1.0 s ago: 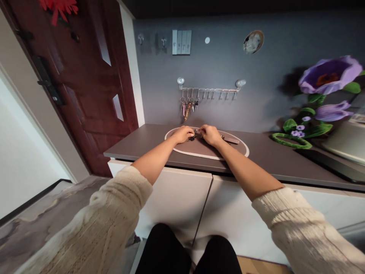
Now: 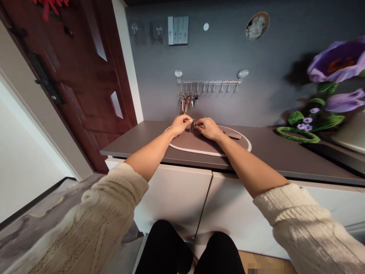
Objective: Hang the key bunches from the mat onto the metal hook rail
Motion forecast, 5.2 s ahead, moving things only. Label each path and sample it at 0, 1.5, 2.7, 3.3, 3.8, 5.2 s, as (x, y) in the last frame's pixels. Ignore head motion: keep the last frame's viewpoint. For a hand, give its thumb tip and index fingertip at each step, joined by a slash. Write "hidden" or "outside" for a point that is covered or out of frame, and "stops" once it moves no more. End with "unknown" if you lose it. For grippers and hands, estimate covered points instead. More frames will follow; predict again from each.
small black key bunch: (193, 126) (196, 124) (205, 94) (204, 97) stops
left hand: (193, 120)/(193, 122) (195, 119)/(194, 120) (192, 122)/(191, 127) (192, 122)/(192, 127) (192, 122)/(192, 127) (196, 127)/(196, 126)
right hand: (197, 127)/(195, 126) (199, 119)/(198, 121) (210, 92)/(206, 93) (209, 93)/(206, 95) (208, 97)/(206, 98) (207, 126)/(205, 127)

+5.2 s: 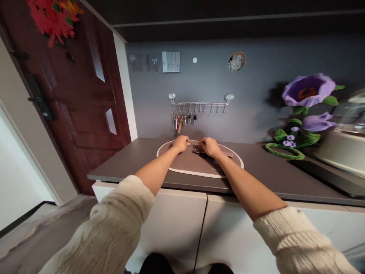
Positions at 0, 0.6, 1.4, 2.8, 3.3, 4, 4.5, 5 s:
silver key bunch: (189, 145) (189, 145) (195, 141) (203, 118) (201, 118) stops
left hand: (190, 144)/(190, 143) (190, 142)/(190, 143) (195, 136)/(193, 137) (192, 147)/(193, 149) (191, 149)/(192, 151) (191, 149)/(193, 150) (192, 148)/(193, 150) (194, 143)/(195, 144)
right hand: (200, 143)/(198, 144) (199, 146)/(197, 146) (196, 138)/(196, 138) (206, 116)/(206, 115) (203, 113)/(203, 112) (202, 116)/(203, 116) (202, 119)/(202, 118) (207, 125)/(207, 124)

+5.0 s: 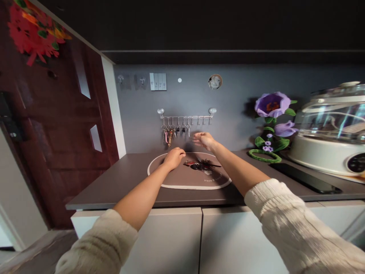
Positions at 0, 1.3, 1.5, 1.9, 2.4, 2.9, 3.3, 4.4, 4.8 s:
key bunch with red strap: (202, 164) (201, 163) (201, 163) (198, 162) (198, 159) (199, 156) (199, 153) (199, 146) (200, 146)
left hand: (184, 155)/(186, 156) (195, 159)/(198, 161) (195, 159)/(197, 161) (194, 157)/(195, 160) (193, 152)/(193, 155) (193, 145)/(194, 147) (193, 141)/(194, 143) (192, 136)/(194, 136) (189, 138)/(189, 138)
right hand: (195, 136)/(195, 136) (209, 151)/(207, 150) (209, 152)/(206, 151) (207, 153)/(205, 152) (206, 154)/(204, 153) (204, 154)/(202, 153) (202, 152)/(201, 152) (198, 148)/(199, 150) (203, 143)/(203, 144)

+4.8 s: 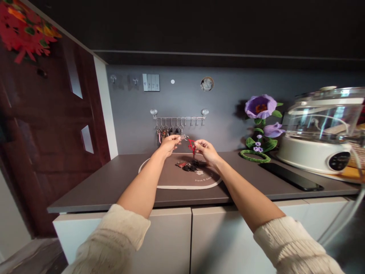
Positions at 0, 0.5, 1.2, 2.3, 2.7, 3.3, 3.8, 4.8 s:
key bunch with red strap: (192, 145) (193, 144) (187, 136) (185, 132) stops
left hand: (181, 138)/(181, 138) (185, 146)/(186, 144) (186, 150)/(188, 148) (175, 145)/(179, 148) (175, 145)/(178, 149) (176, 146)/(178, 146) (182, 155)/(183, 154) (188, 160)/(189, 163)
right hand: (195, 143)/(195, 144) (195, 135)/(195, 137) (187, 128)/(190, 129) (188, 122)/(186, 124) unknown

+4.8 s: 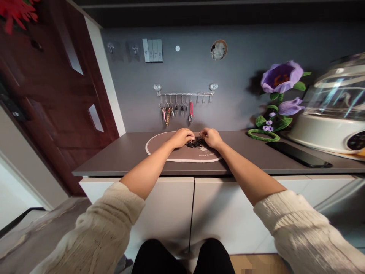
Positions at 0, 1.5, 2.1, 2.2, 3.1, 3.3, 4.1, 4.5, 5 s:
key bunch with brown fob: (194, 142) (188, 133) (191, 133) (191, 133) (196, 130) (197, 129) (200, 111) (199, 112) (199, 115)
left hand: (194, 138)/(195, 141) (186, 121)/(186, 124) (188, 122)/(188, 124) (188, 123)/(189, 124) (193, 129)/(192, 129) (194, 128)/(192, 129) (189, 126)/(189, 129) stops
right hand: (202, 135)/(199, 136) (201, 129)/(199, 129) (195, 130)/(194, 130) (195, 130)/(194, 131) (199, 119)/(198, 120) (199, 115)/(198, 117) (203, 98)/(203, 100) (202, 99)/(201, 100) (202, 102)/(201, 103)

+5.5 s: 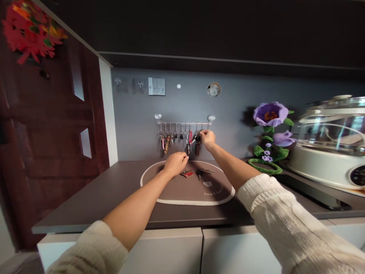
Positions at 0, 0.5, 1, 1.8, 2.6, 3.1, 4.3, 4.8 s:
key bunch with long key: (201, 174) (201, 174) (199, 172) (196, 167) (196, 164) (196, 164) (203, 153) (207, 140)
left hand: (188, 157)/(187, 161) (189, 160)/(188, 162) (191, 166)/(191, 166) (194, 165)/(195, 165) (193, 161)/(194, 164) (195, 158)/(195, 159) (193, 157)/(195, 158) (187, 156)/(188, 158)
right hand: (201, 134)/(199, 134) (202, 141)/(201, 141) (201, 168)/(202, 169) (200, 162)/(200, 163) (200, 158)/(200, 155) (198, 161)/(198, 159) (204, 144)/(206, 146) (209, 132)/(210, 132)

